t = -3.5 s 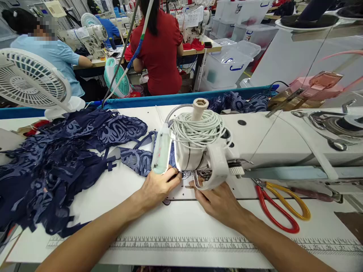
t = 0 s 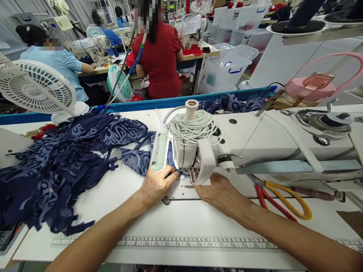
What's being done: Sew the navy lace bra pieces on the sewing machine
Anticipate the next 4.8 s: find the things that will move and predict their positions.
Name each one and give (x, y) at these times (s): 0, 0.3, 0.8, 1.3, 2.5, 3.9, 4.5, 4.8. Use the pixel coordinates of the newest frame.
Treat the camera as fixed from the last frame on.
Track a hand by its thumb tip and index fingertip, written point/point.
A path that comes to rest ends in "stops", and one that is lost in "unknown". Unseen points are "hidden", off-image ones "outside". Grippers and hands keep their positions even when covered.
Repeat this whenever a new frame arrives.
navy lace bra piece: (143, 160) (143, 159) (144, 159) (144, 157) (133, 166) (192, 226) stops
pink thread snips: (193, 187) (195, 188) (204, 198) (208, 194) (206, 171) (219, 178) stops
left hand: (170, 174)/(177, 178) (173, 174)/(178, 179) (172, 175)/(176, 177) (170, 172)/(175, 176) (155, 171)/(159, 175) (180, 214)/(186, 202) (181, 211)/(185, 196) (186, 207)/(190, 210)
right hand: (199, 182)/(198, 185) (197, 187)/(206, 189) (207, 192)/(203, 198) (204, 186)/(197, 181) (209, 171)/(212, 166) (211, 230)/(191, 222) (199, 204)/(196, 206) (204, 204)/(200, 209)

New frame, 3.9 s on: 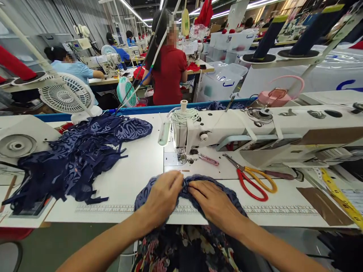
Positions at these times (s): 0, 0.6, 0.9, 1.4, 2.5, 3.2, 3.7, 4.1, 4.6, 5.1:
pink thread snips: (208, 159) (208, 159) (208, 159) (208, 159) (204, 157) (202, 182) (201, 179) (196, 173) (195, 173) (186, 185)
left hand: (178, 185)/(183, 177) (179, 184)/(183, 173) (183, 181)/(186, 183) (183, 179)/(183, 182) (182, 176)/(181, 178) (183, 176)/(182, 178) (183, 176)/(182, 178) (185, 175)/(185, 179) stops
right hand: (201, 195)/(187, 190) (193, 179)/(190, 182) (196, 177)/(193, 181) (188, 176)/(187, 181) (210, 159)/(206, 158) (199, 181)/(204, 187) (197, 178)/(205, 187) (187, 176)/(192, 182) (186, 176)/(189, 181) (192, 182)/(186, 182)

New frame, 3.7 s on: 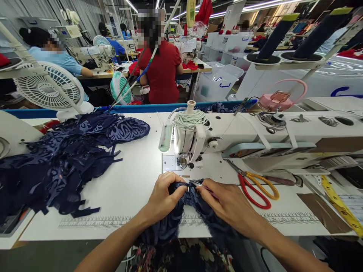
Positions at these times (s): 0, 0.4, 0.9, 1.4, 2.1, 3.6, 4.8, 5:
navy lace bra piece: (190, 199) (189, 200) (188, 200) (187, 206) (186, 202) (187, 199) (182, 201) (187, 201)
pink thread snips: (205, 189) (200, 182) (198, 182) (189, 196) (194, 188) (223, 170) (223, 170) (215, 167)
left hand: (185, 185)/(184, 187) (187, 184)/(187, 188) (187, 184)/(185, 191) (190, 186)/(186, 192) (189, 184)/(185, 190) (184, 183)/(181, 189) (196, 231)/(193, 205) (180, 190)/(176, 179)
right hand: (202, 187)/(210, 197) (190, 185)/(195, 190) (189, 185)/(192, 190) (195, 191)/(188, 191) (196, 190)/(202, 194) (204, 184)/(197, 175) (192, 177)/(189, 179) (216, 169)/(212, 164)

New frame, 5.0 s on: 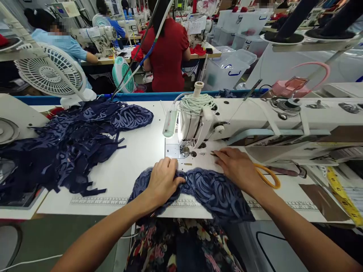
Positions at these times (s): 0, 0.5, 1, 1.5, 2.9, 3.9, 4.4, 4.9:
navy lace bra piece: (188, 186) (190, 186) (196, 195) (199, 195) (187, 185) (185, 188) (186, 190) (186, 191)
left hand: (182, 176)/(178, 166) (191, 175)/(180, 172) (198, 185)/(189, 184) (200, 184)/(188, 183) (181, 173)/(181, 168) (181, 204)/(185, 188) (180, 190)/(185, 181) (176, 196)/(183, 183)
right hand: (218, 158)/(214, 153) (217, 180)/(209, 187) (201, 185)/(203, 192) (210, 186)/(215, 192) (198, 187)/(200, 178) (202, 184)/(187, 183) (202, 184)/(187, 183) (207, 188)/(189, 183)

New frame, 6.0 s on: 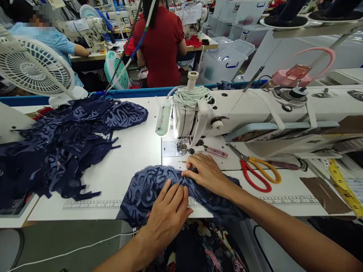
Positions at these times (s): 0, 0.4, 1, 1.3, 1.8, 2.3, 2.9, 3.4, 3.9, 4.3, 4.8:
navy lace bra piece: (180, 185) (179, 183) (183, 186) (185, 186) (185, 182) (179, 184) (168, 196) (168, 227) (171, 236) (168, 236) (133, 221)
left hand: (191, 206)/(191, 188) (186, 203)/(191, 190) (183, 192)/(189, 184) (181, 175)/(186, 174) (183, 170)/(181, 172) (180, 168)/(179, 170) (175, 170)/(177, 173) (173, 191)/(166, 189) (171, 206)/(170, 211) (165, 201)/(163, 210) (131, 179)/(136, 179)
right hand: (183, 171)/(189, 171) (181, 172)/(188, 169) (193, 172)/(193, 175) (194, 173)/(192, 177) (193, 169)/(193, 173) (186, 186)/(181, 181) (188, 203)/(180, 199) (176, 197)/(171, 194) (174, 205)/(178, 207) (169, 209)/(175, 214) (141, 178)/(142, 185)

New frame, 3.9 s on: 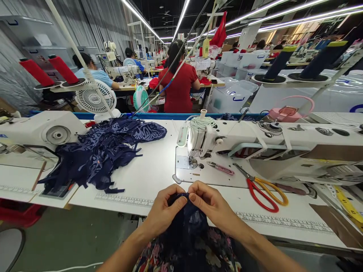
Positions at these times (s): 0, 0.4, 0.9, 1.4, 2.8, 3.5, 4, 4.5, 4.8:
navy lace bra piece: (186, 219) (183, 222) (157, 206) (162, 163) (166, 155) (165, 152) (155, 160) (162, 178) (163, 179)
left hand: (187, 196)/(185, 203) (181, 195)/(179, 203) (158, 175)/(161, 176) (181, 178)/(182, 183) (182, 170)/(191, 169) (187, 164)/(190, 164) (172, 170)/(175, 169) (167, 175)/(164, 183) (178, 183)/(177, 187)
right hand: (190, 195)/(191, 200) (185, 200)/(188, 208) (163, 176)/(164, 182) (191, 172)/(184, 173) (203, 172)/(192, 165) (201, 171)/(196, 170) (206, 165)/(204, 170) (214, 174)/(208, 172) (227, 170)/(222, 168)

